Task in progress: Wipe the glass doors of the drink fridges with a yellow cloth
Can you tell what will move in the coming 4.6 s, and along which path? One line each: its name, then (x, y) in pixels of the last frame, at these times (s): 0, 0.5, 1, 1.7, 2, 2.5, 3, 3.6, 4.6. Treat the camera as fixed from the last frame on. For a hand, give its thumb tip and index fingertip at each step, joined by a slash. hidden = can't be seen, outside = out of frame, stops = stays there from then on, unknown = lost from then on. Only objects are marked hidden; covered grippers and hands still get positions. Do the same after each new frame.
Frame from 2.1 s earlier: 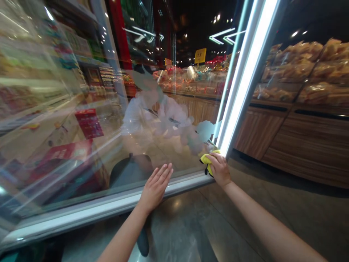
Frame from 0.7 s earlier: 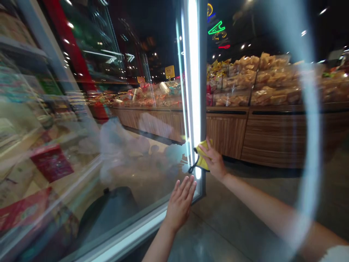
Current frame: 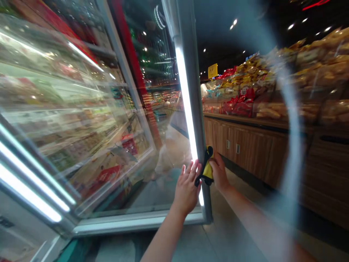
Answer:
yellow cloth with black trim: (207, 168) (204, 154) (209, 182) (210, 229) (205, 210) (209, 207) (210, 172) (205, 136) outside
glass fridge door with silver frame: (112, 84) (72, 41) (78, 59) (106, 96) (138, 117) (167, 116) (167, 91) (117, 3) hidden
left hand: (195, 181)/(202, 164) (190, 185)/(199, 166) (188, 185)/(202, 166) (201, 189)/(210, 172) (210, 186)/(220, 173) (208, 185)/(219, 172) (198, 182)/(210, 166) (190, 154)/(202, 130) unknown
right hand: (209, 161)/(205, 150) (204, 144)/(200, 137) (208, 168)/(205, 160) (213, 213)/(206, 202) (209, 209)/(206, 193) (211, 211)/(207, 197) (210, 176)/(207, 166) (209, 142)/(203, 130) outside

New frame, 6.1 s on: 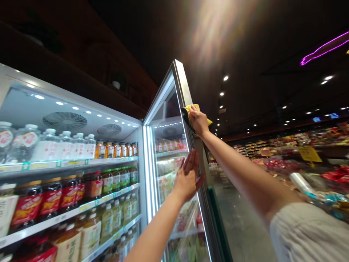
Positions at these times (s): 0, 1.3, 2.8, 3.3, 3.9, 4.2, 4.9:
yellow cloth with black trim: (192, 114) (174, 136) (27, 205) (20, 201) (27, 199) (32, 197) (13, 137)
glass fridge door with silver frame: (177, 196) (169, 221) outside (86, 261) (75, 228) stops
left hand: (202, 175)/(199, 153) (186, 214)/(179, 191) outside outside outside outside outside
right hand: (187, 112)/(183, 108) (172, 143)/(173, 127) (24, 209)/(30, 191) (14, 208)/(14, 193) (13, 211)/(7, 194) (24, 207)/(12, 201) (3, 138)/outside

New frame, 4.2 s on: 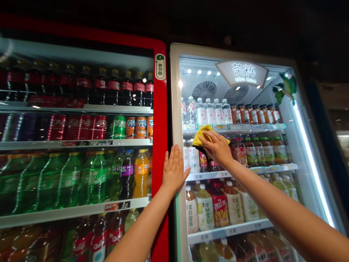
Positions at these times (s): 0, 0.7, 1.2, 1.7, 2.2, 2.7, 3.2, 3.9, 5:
yellow cloth with black trim: (205, 138) (184, 90) (189, 79) (184, 84) (190, 84) (206, 79) (239, 82) (237, 85) (274, 89)
left hand: (189, 168)/(180, 149) (185, 124)/(180, 113) (185, 125)/(182, 110) (184, 125)/(183, 109) (186, 112)/(184, 99) (200, 109)/(198, 96) (219, 106)/(221, 93) (231, 104)/(226, 94) (253, 107)/(248, 96)
right hand: (203, 145)/(197, 139) (180, 91)/(174, 87) (178, 81)/(177, 75) (178, 84)/(174, 80) (187, 88)/(181, 82) (202, 84)/(197, 77) (231, 84)/(228, 77) (238, 88)/(233, 79) (264, 91)/(262, 83)

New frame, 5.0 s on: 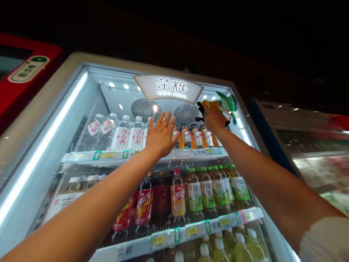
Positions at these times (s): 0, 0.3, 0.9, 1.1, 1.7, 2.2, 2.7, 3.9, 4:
yellow cloth with black trim: (212, 110) (213, 107) (236, 117) (234, 111) (252, 120) (250, 123) (245, 128) (199, 123) (206, 126)
left hand: (178, 132)/(175, 118) (201, 139)/(200, 125) (223, 140)/(221, 127) (226, 139)/(225, 127) (228, 146)/(228, 131) (220, 149)/(217, 132) (207, 157)/(203, 140) (181, 149)/(179, 132) (178, 150)/(177, 132)
right hand: (200, 112)/(198, 104) (208, 113)/(203, 104) (233, 117)/(228, 110) (233, 115)/(226, 107) (246, 122)/(241, 114) (238, 126)/(236, 116) (232, 129)/(228, 120) (193, 129)/(187, 122) (199, 131)/(192, 125)

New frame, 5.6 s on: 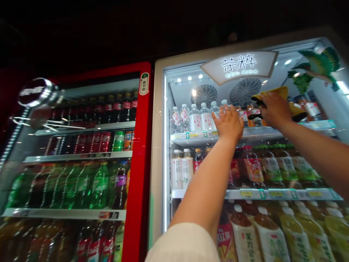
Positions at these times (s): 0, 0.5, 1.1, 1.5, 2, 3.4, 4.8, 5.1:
yellow cloth with black trim: (277, 102) (273, 105) (268, 108) (249, 107) (238, 104) (187, 109) (168, 126) (173, 114)
left hand: (240, 117)/(231, 106) (245, 100)/(237, 99) (253, 106)/(247, 102) (213, 119)/(211, 109) (193, 129)/(191, 117) (160, 145)/(162, 134) (151, 143)/(150, 130) (151, 138)/(149, 126)

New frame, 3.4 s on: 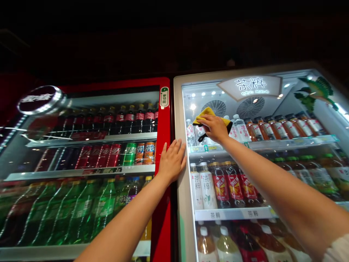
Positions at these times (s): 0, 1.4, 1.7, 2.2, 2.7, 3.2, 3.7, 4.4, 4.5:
yellow cloth with black trim: (209, 120) (192, 136) (197, 124) (214, 125) (243, 127) (253, 132) (263, 127) (297, 114) (307, 124)
left hand: (185, 156)/(185, 144) (177, 153)/(175, 140) (177, 148)/(174, 136) (184, 151)/(184, 138) (198, 148)/(198, 134) (224, 142)/(222, 128) (234, 139)/(231, 124) (267, 135)/(264, 119) (270, 134)/(267, 118)
right hand: (202, 125)/(194, 121) (184, 147)/(174, 140) (190, 131)/(183, 125) (202, 130)/(197, 122) (228, 130)/(223, 120) (243, 134)/(233, 122) (258, 132)/(246, 123) (289, 121)/(278, 112) (298, 128)/(287, 117)

